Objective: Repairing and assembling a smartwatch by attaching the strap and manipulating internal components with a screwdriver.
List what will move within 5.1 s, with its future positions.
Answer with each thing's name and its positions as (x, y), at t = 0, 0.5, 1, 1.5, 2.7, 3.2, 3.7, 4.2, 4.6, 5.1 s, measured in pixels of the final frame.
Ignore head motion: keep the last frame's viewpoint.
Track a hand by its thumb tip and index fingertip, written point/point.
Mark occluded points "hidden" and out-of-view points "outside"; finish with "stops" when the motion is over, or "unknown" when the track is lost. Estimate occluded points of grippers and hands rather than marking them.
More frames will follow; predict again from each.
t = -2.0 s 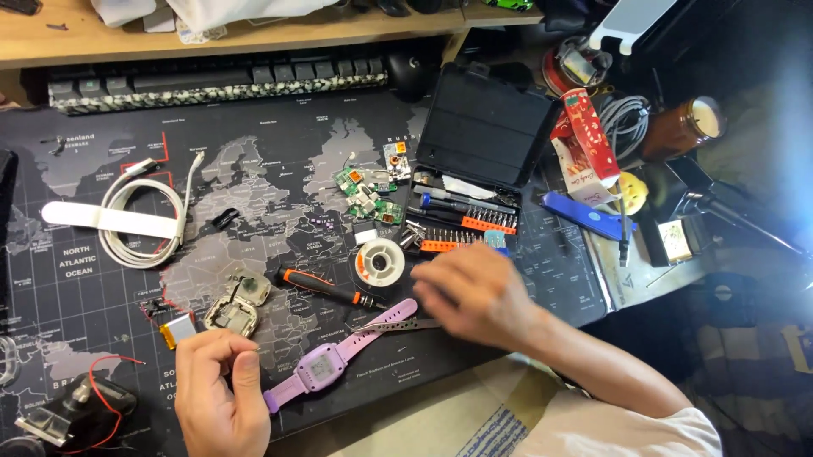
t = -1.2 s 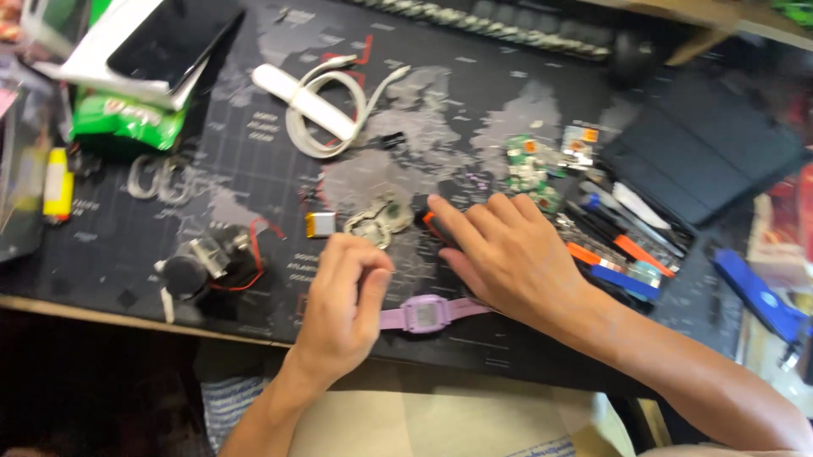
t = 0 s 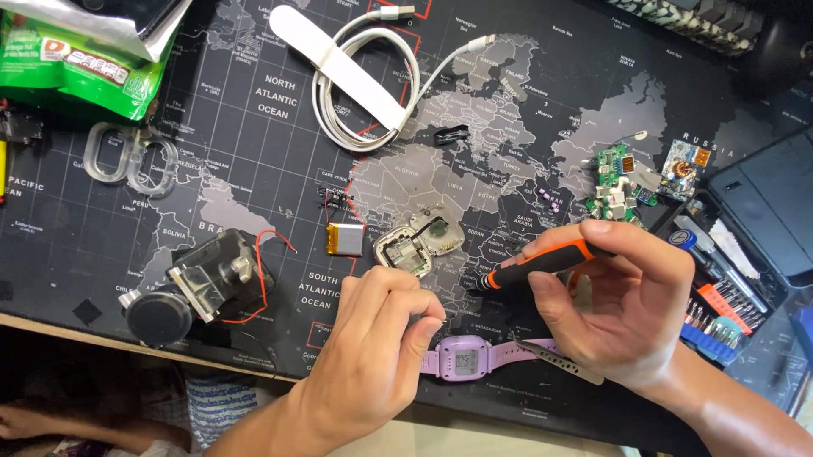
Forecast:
black and orange precision screwdriver: (544, 263) (522, 226) (531, 250) (528, 266) (560, 333) (549, 369) (534, 402) (522, 412) (519, 421) (619, 436)
tiny watch screw part: hidden hidden hidden hidden hidden hidden (413, 360) (409, 353) (413, 350) (405, 334)
left hand: (425, 319)/(432, 318) (432, 316)/(436, 312) (433, 316)/(435, 312) (428, 315)/(432, 313) (427, 327)/(428, 323) (398, 344)/(413, 344) (396, 343)/(414, 348) (392, 338)/(404, 336) (399, 336)/(410, 333) (390, 332)/(406, 329)
right hand: (540, 274)/(599, 235) (527, 228)/(543, 156) (529, 261)/(569, 190) (519, 282)/(563, 224) (571, 336)/(573, 332) (549, 367)/(568, 361) (532, 399)/(554, 398) (514, 404)/(533, 404) (503, 415)/(522, 411) (581, 444)/(623, 415)

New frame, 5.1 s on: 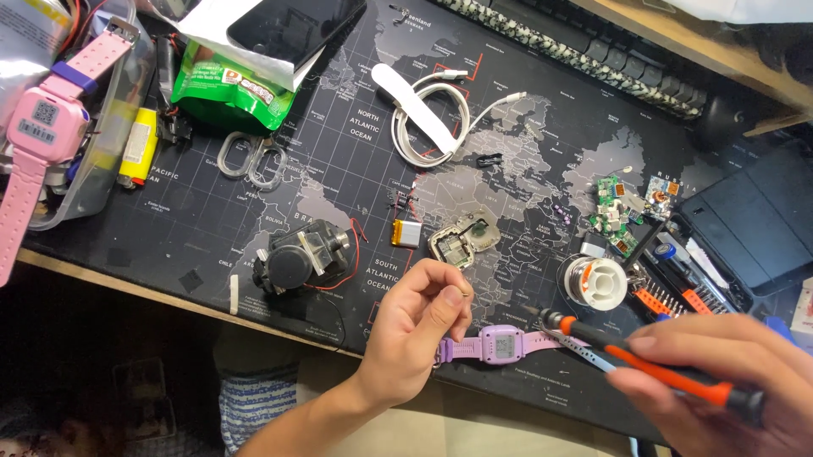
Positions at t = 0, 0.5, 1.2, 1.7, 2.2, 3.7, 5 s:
black and orange precision screwdriver: (642, 359) (601, 308) (514, 270) stops
left hand: (458, 293)/(466, 296) (460, 290)/(465, 294) (472, 295)/(475, 302) (469, 292)/(476, 300) (469, 292)/(477, 291) (478, 300)/(486, 299) (484, 302)/(487, 296)
right hand: (613, 374)/(643, 342) (568, 317)/(568, 290) (501, 316)/(482, 296) (511, 306)/(511, 300) (513, 312)/(506, 314) (480, 322)/(484, 318) (485, 332)/(490, 325)

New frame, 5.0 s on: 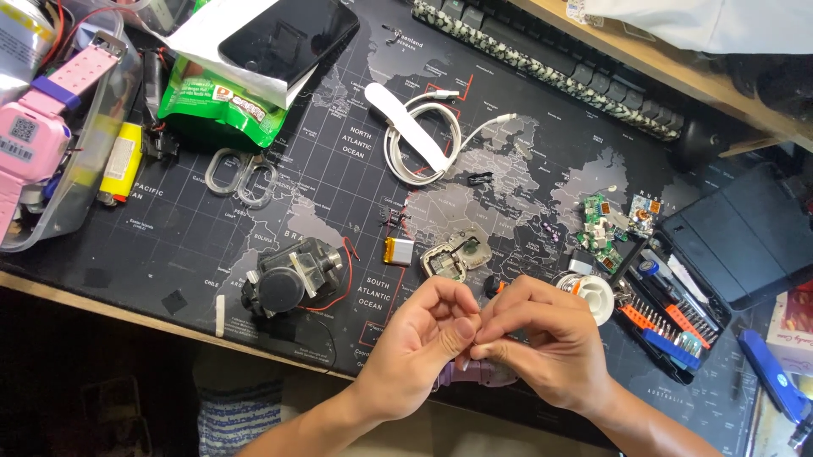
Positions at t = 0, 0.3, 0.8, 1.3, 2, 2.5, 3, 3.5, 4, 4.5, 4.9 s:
tiny watch screw part: hidden hidden hidden (481, 321) (494, 345) (498, 353) (504, 347) (509, 341) (514, 335) (512, 338) (506, 340)
left hand: (472, 320)/(475, 314) (471, 320)/(474, 314) (462, 317)/(476, 313) (460, 322)/(480, 311) (485, 337)/(492, 339) (493, 350)/(494, 347) (504, 362)/(501, 353) (487, 347)/(501, 341) (484, 349)/(507, 334) (495, 352)/(505, 340) (497, 355)/(500, 344)
right hand: (473, 351)/(478, 343) (474, 348)/(478, 340) (477, 343)/(479, 339) (477, 345)/(476, 337) (500, 342)/(503, 344) (503, 360)/(505, 352) (502, 365)/(511, 355) (503, 348)/(512, 342) (517, 338)/(526, 334) (517, 342)/(524, 332) (509, 344)/(516, 337)

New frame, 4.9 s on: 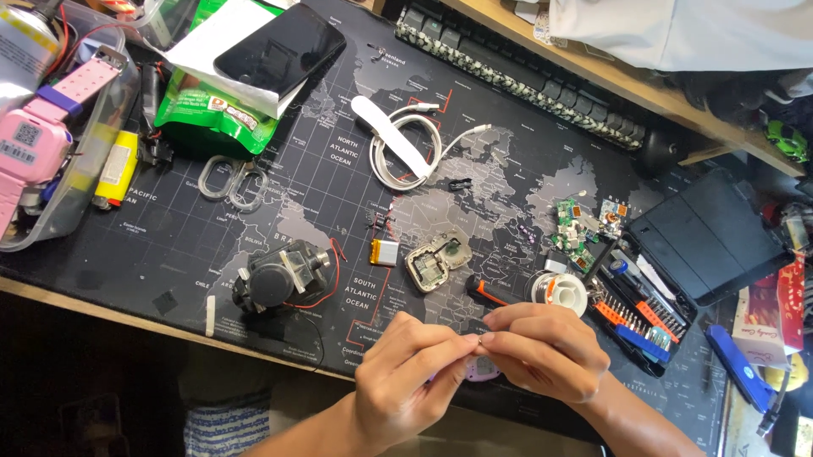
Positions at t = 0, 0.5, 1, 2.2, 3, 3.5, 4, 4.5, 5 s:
black and orange precision screwdriver: (486, 291) (486, 291) (486, 291) (486, 291) (486, 291) (543, 312) (538, 367) (533, 391) (520, 385)
left hand: (471, 351)/(473, 340) (470, 356)/(471, 345) (474, 359)/(476, 349) (471, 349)/(457, 331) (482, 363)/(474, 337) (480, 375)/(468, 340) (483, 374)/(471, 338) (480, 376)/(471, 341) (477, 380)/(468, 342)
right hand: (484, 342)/(490, 335) (483, 349)/(486, 335) (491, 352)/(486, 341) (491, 218)/(497, 219) (529, 261)/(525, 249) (553, 321)/(538, 313) (551, 377)/(588, 363) (535, 409)/(569, 407) (540, 415)/(507, 375)

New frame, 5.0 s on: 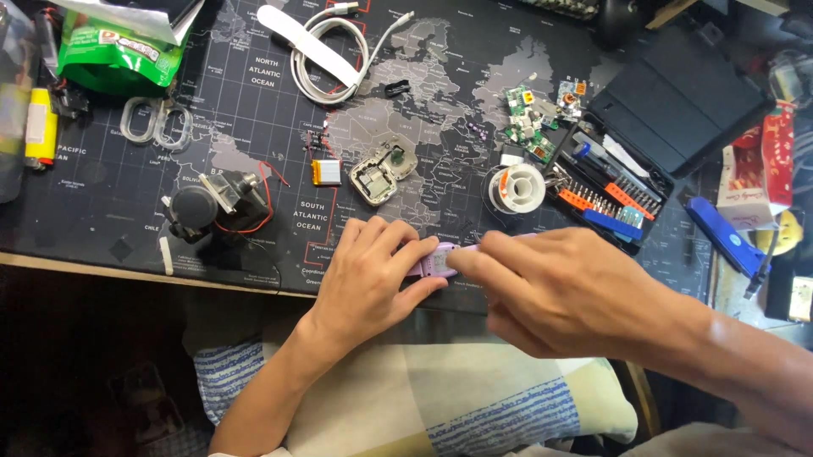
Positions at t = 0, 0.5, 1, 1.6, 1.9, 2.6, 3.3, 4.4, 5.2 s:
black and orange precision screwdriver: (481, 254) (473, 264) (466, 275) hidden hidden (478, 260) hidden (485, 253) (408, 255)
right hand: (494, 291)/(456, 257) (475, 287)/(468, 277) (468, 298)/(468, 265) (473, 293)/(469, 271) (475, 290)/(465, 272) (496, 275)/(479, 265) (510, 285)/(475, 271) (507, 271)/(488, 257) (445, 257)/(438, 242)

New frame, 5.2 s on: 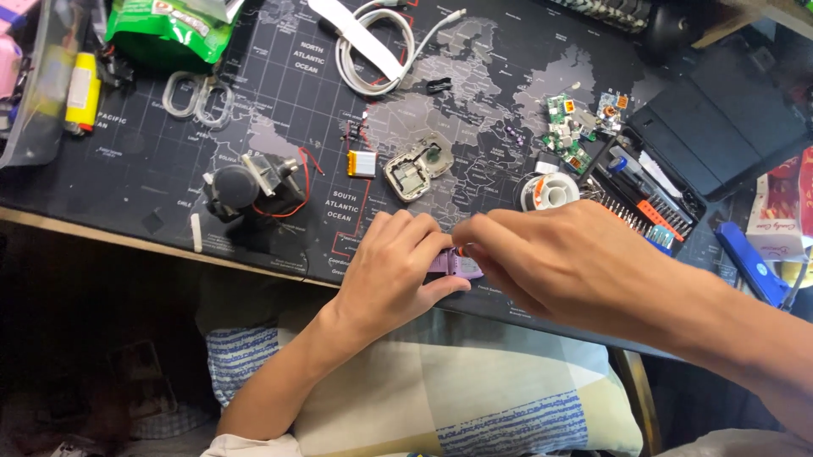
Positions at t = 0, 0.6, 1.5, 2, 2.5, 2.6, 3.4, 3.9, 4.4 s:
black and orange precision screwdriver: (464, 250) (462, 255) (480, 275) (476, 285) (483, 276) (474, 275) (491, 276) hidden hidden
left hand: (465, 288)/(447, 248) (465, 283)/(443, 250) (462, 290)/(453, 250) (459, 287)/(453, 251) (456, 288)/(449, 247) (455, 287)/(449, 247) (457, 284)/(452, 242) (448, 276)/(454, 247) (446, 269)/(454, 249)
right hand: (478, 257)/(472, 242) (466, 260)/(462, 243) (487, 255)/(473, 247) (474, 268)/(460, 240) (489, 278)/(465, 254) (489, 271)/(453, 245) (502, 271)/(471, 265) (464, 309)/(468, 299) (466, 308)/(445, 296)

